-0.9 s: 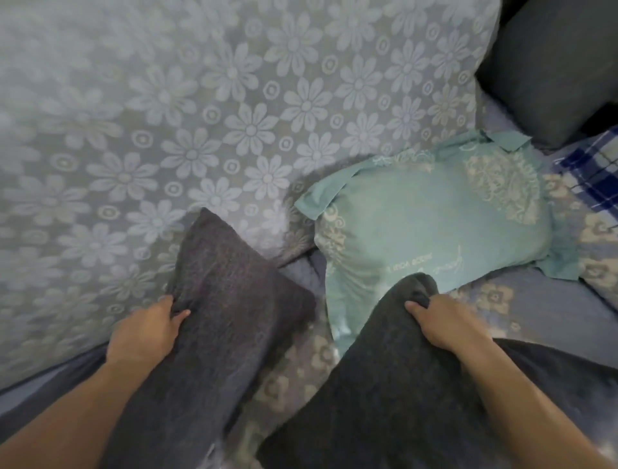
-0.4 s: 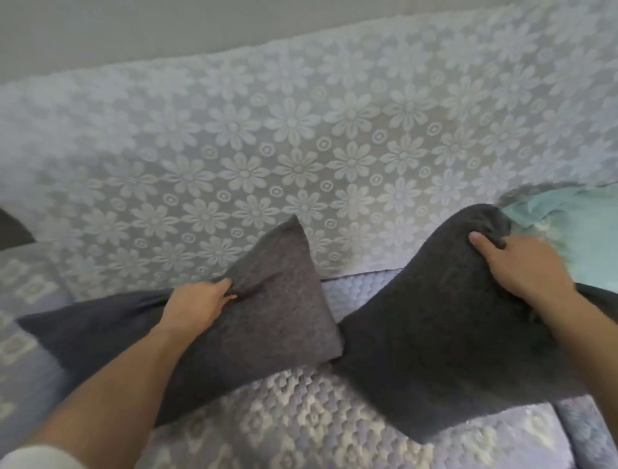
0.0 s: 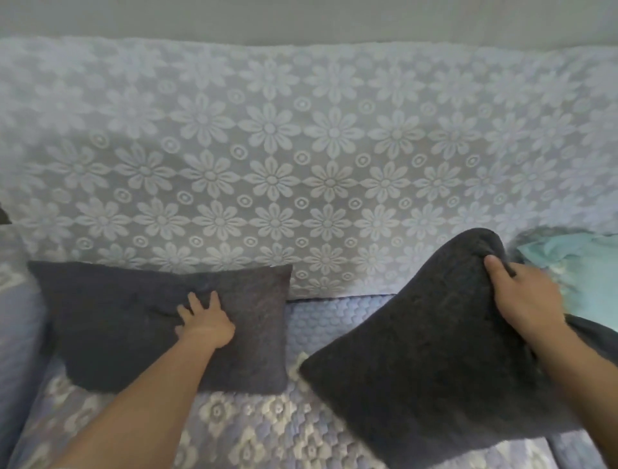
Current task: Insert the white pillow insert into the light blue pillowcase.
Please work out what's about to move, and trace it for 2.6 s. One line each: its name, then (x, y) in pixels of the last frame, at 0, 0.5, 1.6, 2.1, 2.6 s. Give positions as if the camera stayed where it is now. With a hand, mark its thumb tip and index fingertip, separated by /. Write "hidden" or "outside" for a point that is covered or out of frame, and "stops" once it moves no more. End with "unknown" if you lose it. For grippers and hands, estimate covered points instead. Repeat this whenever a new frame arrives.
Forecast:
dark gray rectangular cushion: (164, 329) (149, 336) stops
dark gray rectangular cushion: (464, 363) (445, 303) (549, 253) (549, 253) (431, 302)
pillow in light blue pillowcase: (589, 278) (589, 278) outside (567, 289) (578, 287)
left hand: (231, 317)/(211, 291) (316, 280)/(316, 294) outside (538, 233)/(527, 236) (449, 335)/(429, 307)
right hand: (490, 254)/(493, 287) (534, 274)/(508, 286) outside outside (520, 338)/(519, 342)

